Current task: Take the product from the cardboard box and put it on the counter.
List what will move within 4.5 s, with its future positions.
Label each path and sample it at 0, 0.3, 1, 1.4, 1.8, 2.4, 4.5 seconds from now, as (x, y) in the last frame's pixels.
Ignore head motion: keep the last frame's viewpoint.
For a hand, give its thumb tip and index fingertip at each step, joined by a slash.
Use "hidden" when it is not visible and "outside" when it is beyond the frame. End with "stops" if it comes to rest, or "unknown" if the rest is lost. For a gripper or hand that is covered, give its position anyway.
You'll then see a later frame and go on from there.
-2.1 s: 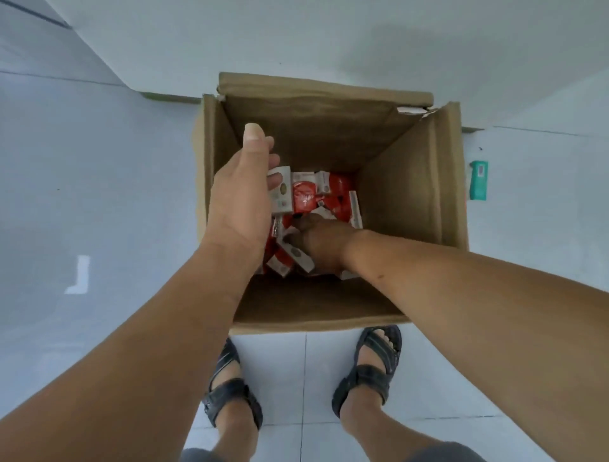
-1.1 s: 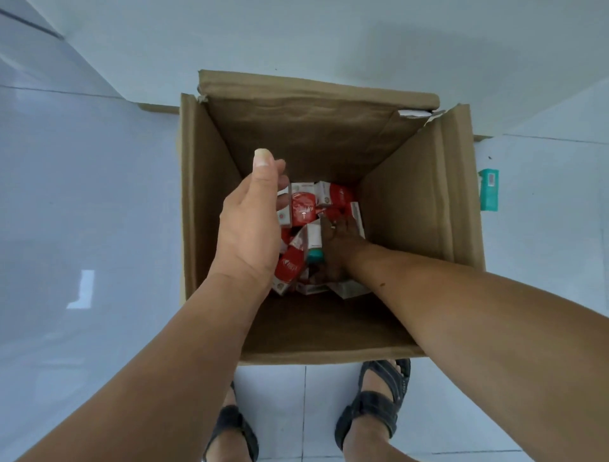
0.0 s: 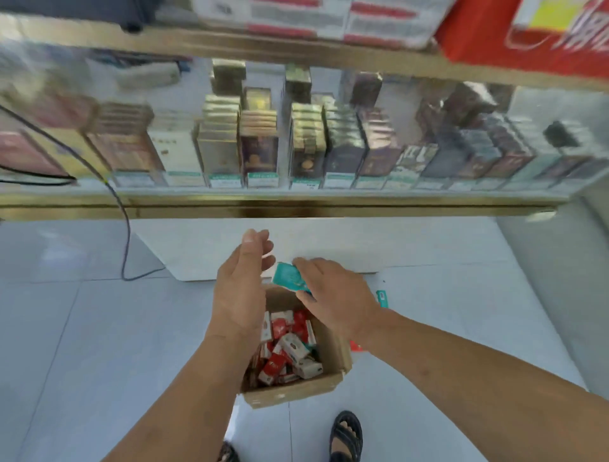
teal and white tissue pack: (291, 277) (305, 183) outside outside outside outside hidden
left hand: (245, 231)/(271, 229) (207, 77)/(268, 98) unknown
right hand: (295, 289)/(292, 257) (318, 208)/(314, 158) unknown

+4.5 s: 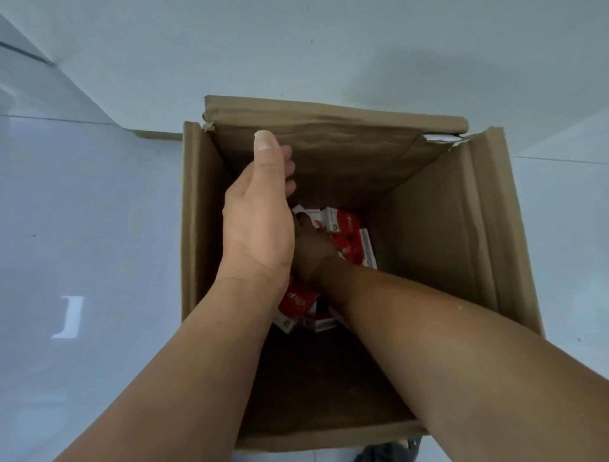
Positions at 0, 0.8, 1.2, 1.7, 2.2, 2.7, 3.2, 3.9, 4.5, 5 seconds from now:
left hand: (255, 131)/(290, 137) (240, 105)/(296, 125) unknown
right hand: (279, 244)/(279, 220) (313, 262)/(298, 185) unknown

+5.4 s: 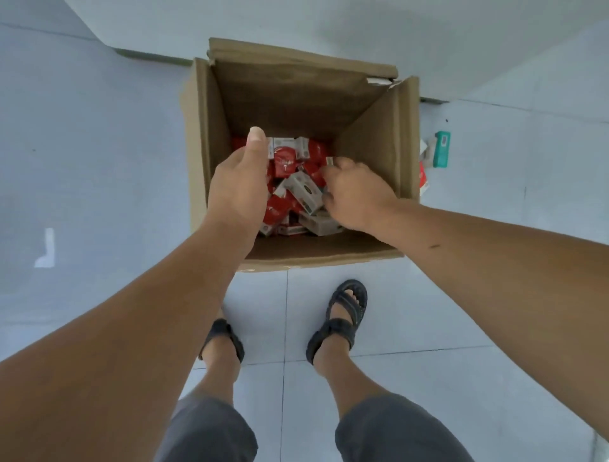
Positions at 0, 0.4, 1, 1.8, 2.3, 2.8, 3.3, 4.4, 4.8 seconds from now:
teal and white tissue pack: (304, 191) (295, 187) (317, 178) hidden hidden hidden hidden hidden hidden
left hand: (254, 126)/(281, 150) (262, 113)/(278, 127) (266, 68)/(289, 85) unknown
right hand: (323, 196)/(323, 173) (299, 211)/(290, 167) (318, 184)/(319, 153) unknown

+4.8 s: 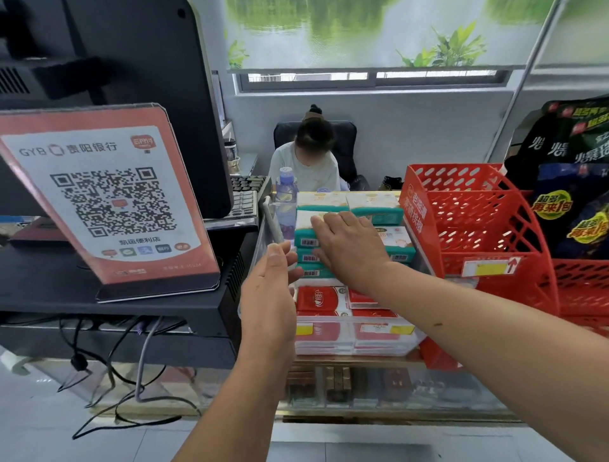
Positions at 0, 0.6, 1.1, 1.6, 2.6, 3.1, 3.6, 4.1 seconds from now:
teal and white tissue pack: outside outside outside outside outside outside outside (375, 427)
left hand: (269, 244)/(292, 239) (283, 324)/(315, 328) outside outside outside outside outside (328, 390)/(331, 367)
right hand: (319, 255)/(317, 217) (357, 308)/(354, 283) outside outside outside outside outside (365, 361)/(351, 350)

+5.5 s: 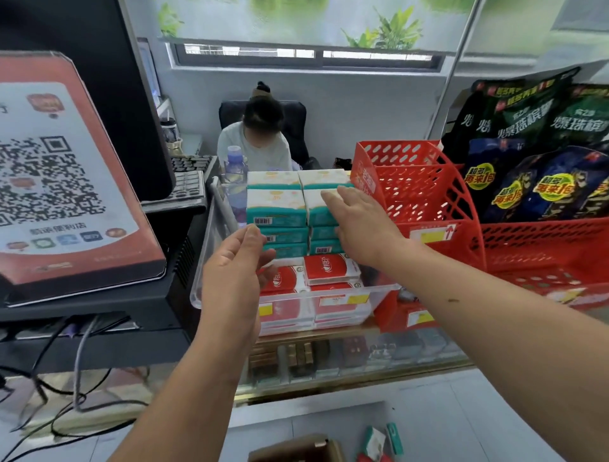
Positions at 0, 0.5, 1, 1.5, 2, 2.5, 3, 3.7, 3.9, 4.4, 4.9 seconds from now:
teal and white tissue pack: (322, 206) (335, 206) stops
red and white tissue pack: outside outside outside outside outside outside outside outside outside (338, 255) (285, 265)
left hand: (254, 226)/(264, 223) (270, 320)/(287, 327) outside outside outside outside outside outside (248, 461)/(269, 454) (205, 395)/(239, 385) (226, 379)/(255, 369)
right hand: (336, 229)/(325, 189) (340, 317)/(332, 284) outside/(324, 461) outside outside outside outside outside (307, 424)/(307, 415) (364, 224)/(362, 216) (300, 245)/(297, 239)

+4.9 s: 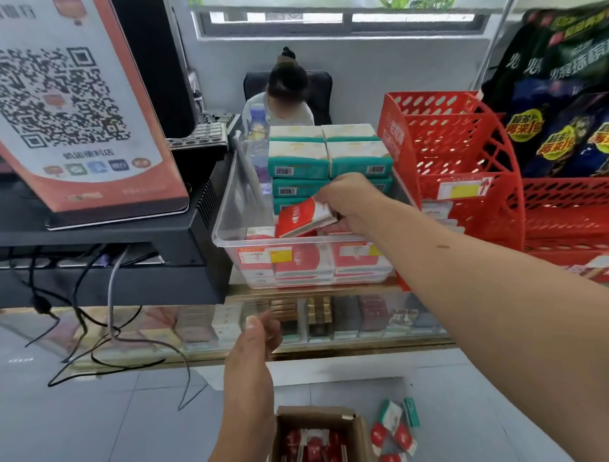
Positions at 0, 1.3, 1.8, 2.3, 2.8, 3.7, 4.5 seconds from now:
red and white tissue pack: (306, 217) hidden hidden hidden hidden hidden (286, 232)
red and white tissue pack: outside outside outside outside outside (320, 423) (348, 194)
left hand: (246, 318)/(274, 312) (274, 344)/(295, 345) (290, 410)/(304, 411) (287, 435)/(296, 440) (292, 423)/(298, 421) (285, 401)/(299, 395) (229, 220)/(270, 224)
right hand: (322, 198)/(319, 193) (326, 295)/(321, 281) (331, 418)/(333, 434) outside outside (325, 447)/(318, 407) (351, 209)/(337, 168)

